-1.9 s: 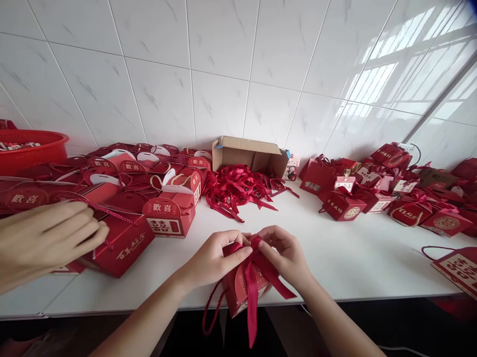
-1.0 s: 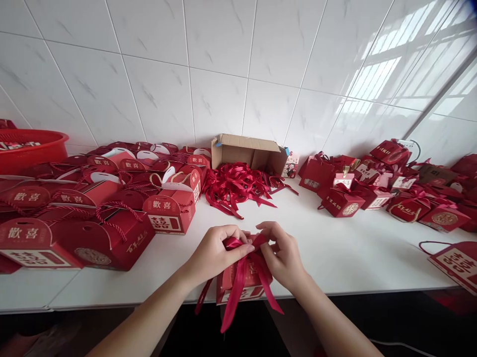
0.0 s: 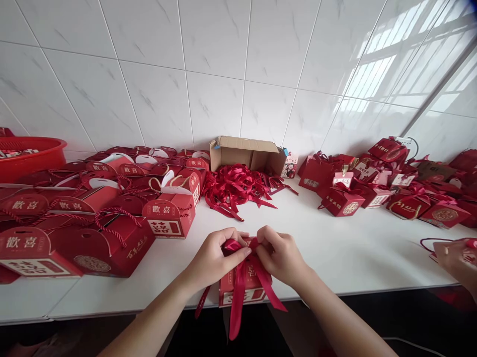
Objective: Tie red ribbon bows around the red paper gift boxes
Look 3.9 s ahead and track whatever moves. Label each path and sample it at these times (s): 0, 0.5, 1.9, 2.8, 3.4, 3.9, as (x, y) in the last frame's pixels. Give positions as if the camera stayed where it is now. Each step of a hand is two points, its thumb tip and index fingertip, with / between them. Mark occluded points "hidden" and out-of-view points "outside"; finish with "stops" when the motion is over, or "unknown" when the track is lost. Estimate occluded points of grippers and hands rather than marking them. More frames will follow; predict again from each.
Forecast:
red paper gift box with bow: (244, 278) (243, 276) (246, 273) (296, 178) stops
left hand: (251, 248)/(243, 252) (249, 249)/(234, 254) (219, 235)/(230, 230) (237, 267)/(238, 266) (236, 267)/(238, 267) (234, 271)/(240, 272)
right hand: (263, 246)/(263, 251) (268, 248)/(274, 251) (270, 306)/(265, 232) (303, 250)/(307, 239) (305, 255)/(306, 243) (305, 258)/(308, 245)

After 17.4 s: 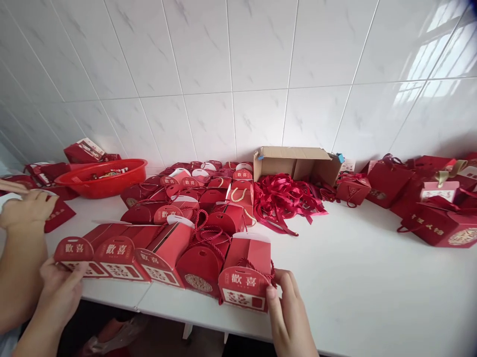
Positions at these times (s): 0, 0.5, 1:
red paper gift box with cord handle: (247, 273) (231, 270) (235, 260)
row of red gift boxes: (145, 254) (129, 256) (136, 250)
left hand: (100, 249)/(70, 260) (114, 263)/(56, 239) (105, 253)/(24, 253)
right hand: (272, 283)/(262, 278) (240, 291)/(245, 274) (242, 285)/(254, 257)

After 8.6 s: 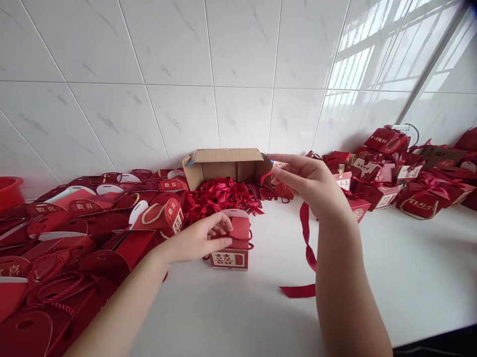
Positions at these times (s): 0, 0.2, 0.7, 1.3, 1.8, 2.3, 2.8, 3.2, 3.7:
red paper gift box with cord handle: (230, 243) (232, 239) (233, 254) (231, 259) stops
red satin ribbon: (305, 220) (301, 221) (280, 225) (272, 230) (274, 237) (274, 238) (274, 242) (271, 244) (270, 244)
left hand: (234, 238)/(234, 232) (231, 256)/(236, 240) (209, 254)/(223, 246) (235, 246)/(240, 235) (215, 252)/(235, 241) (216, 254)/(236, 247) (237, 235)/(235, 233) (231, 224)/(231, 234) (237, 227)/(240, 231)
right hand: (274, 171)/(268, 157) (266, 177)/(260, 169) (263, 190)/(254, 188) (267, 216)/(262, 218) (266, 219)/(260, 216) (264, 221)/(258, 219) (258, 227)/(254, 227) (255, 228)/(250, 226) (254, 229)/(249, 228)

